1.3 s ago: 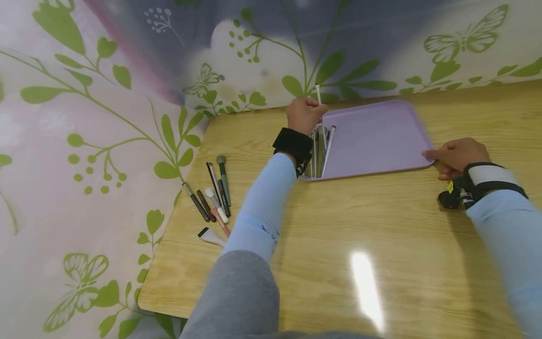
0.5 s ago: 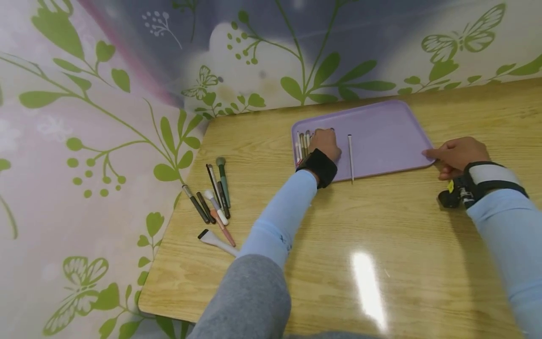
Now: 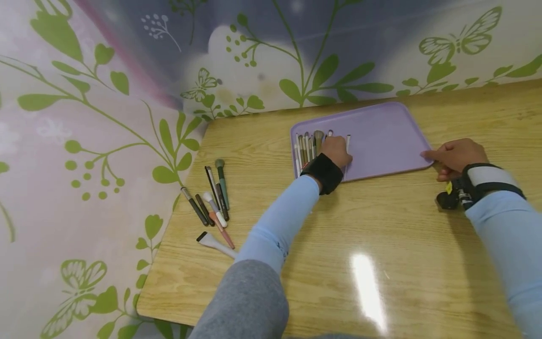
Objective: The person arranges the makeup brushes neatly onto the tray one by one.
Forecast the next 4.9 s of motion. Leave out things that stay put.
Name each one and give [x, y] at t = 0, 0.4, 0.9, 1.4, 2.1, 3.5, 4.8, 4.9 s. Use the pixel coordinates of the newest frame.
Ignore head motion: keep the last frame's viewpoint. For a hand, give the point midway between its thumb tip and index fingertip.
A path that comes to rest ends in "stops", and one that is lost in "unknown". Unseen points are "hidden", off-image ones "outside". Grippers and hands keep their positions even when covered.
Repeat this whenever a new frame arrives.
slim white makeup brush: [348, 153] [339, 155] [326, 157] stops
green round-headed makeup brush: [223, 184] [223, 184] [223, 184] [223, 179] [276, 135] [330, 141] stops
short black makeup brush: [223, 202] [223, 202] [223, 202] hidden hidden hidden [341, 159] [339, 160]
left hand: [342, 158] [329, 154] [282, 154] [229, 171] [279, 144] unknown

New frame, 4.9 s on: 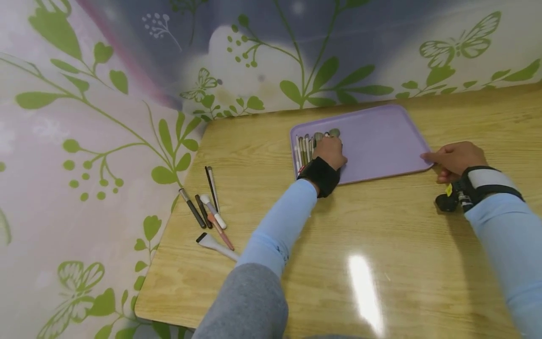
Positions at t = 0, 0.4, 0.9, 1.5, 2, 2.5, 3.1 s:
slim pale makeup brush with gray tip: [214, 188] [214, 188] hidden hidden [339, 152] [341, 144] hidden
left hand: [337, 157] [329, 157] [220, 175] [239, 166] [336, 146] [337, 157] [339, 148]

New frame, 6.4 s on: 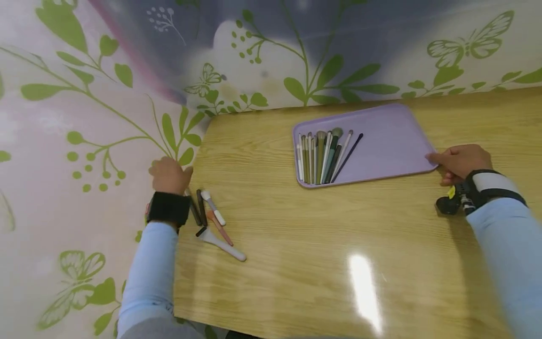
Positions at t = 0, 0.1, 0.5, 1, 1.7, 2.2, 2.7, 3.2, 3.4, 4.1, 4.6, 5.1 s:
dark gray makeup brush with silver ferrule: [194, 209] [194, 209] [198, 199] [201, 176] [360, 146] [354, 143] [346, 156] stops
dark brown makeup brush: [202, 207] [202, 207] [202, 207] [202, 207] [202, 207] [202, 207] [202, 207] [202, 207] [202, 207] [294, 138] [360, 156] [355, 157]

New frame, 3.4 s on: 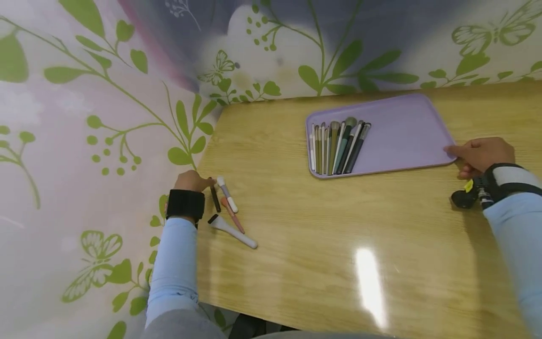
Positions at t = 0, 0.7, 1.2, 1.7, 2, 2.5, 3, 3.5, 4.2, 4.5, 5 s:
dark brown makeup brush: [215, 196] [311, 126] [378, 145] stops
small white and lavender makeup brush: [227, 194] [227, 194] [227, 194] [227, 194] [227, 194] [227, 194] [247, 186] [333, 116] [372, 154] [369, 156] [371, 151]
left hand: [213, 187] [308, 129] [369, 143] [358, 144] [348, 140] [258, 156] [245, 181] [327, 115] [368, 146] [364, 154] [364, 159]

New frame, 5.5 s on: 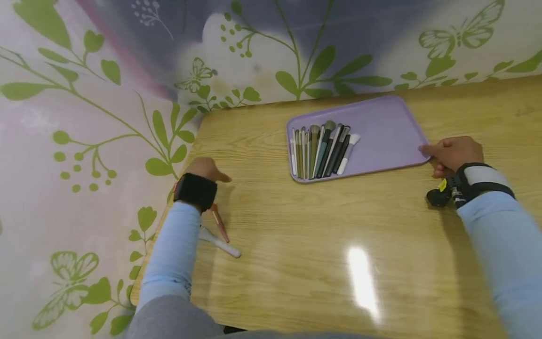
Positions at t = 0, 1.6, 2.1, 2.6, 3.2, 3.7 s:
pink makeup brush: [219, 222] [367, 148] [355, 154] stops
white flat brush with black bristles: [218, 242] [218, 242] [218, 242] [218, 242] [228, 237] hidden
left hand: [230, 182] [361, 145] [348, 148] [214, 214] [233, 206] unknown

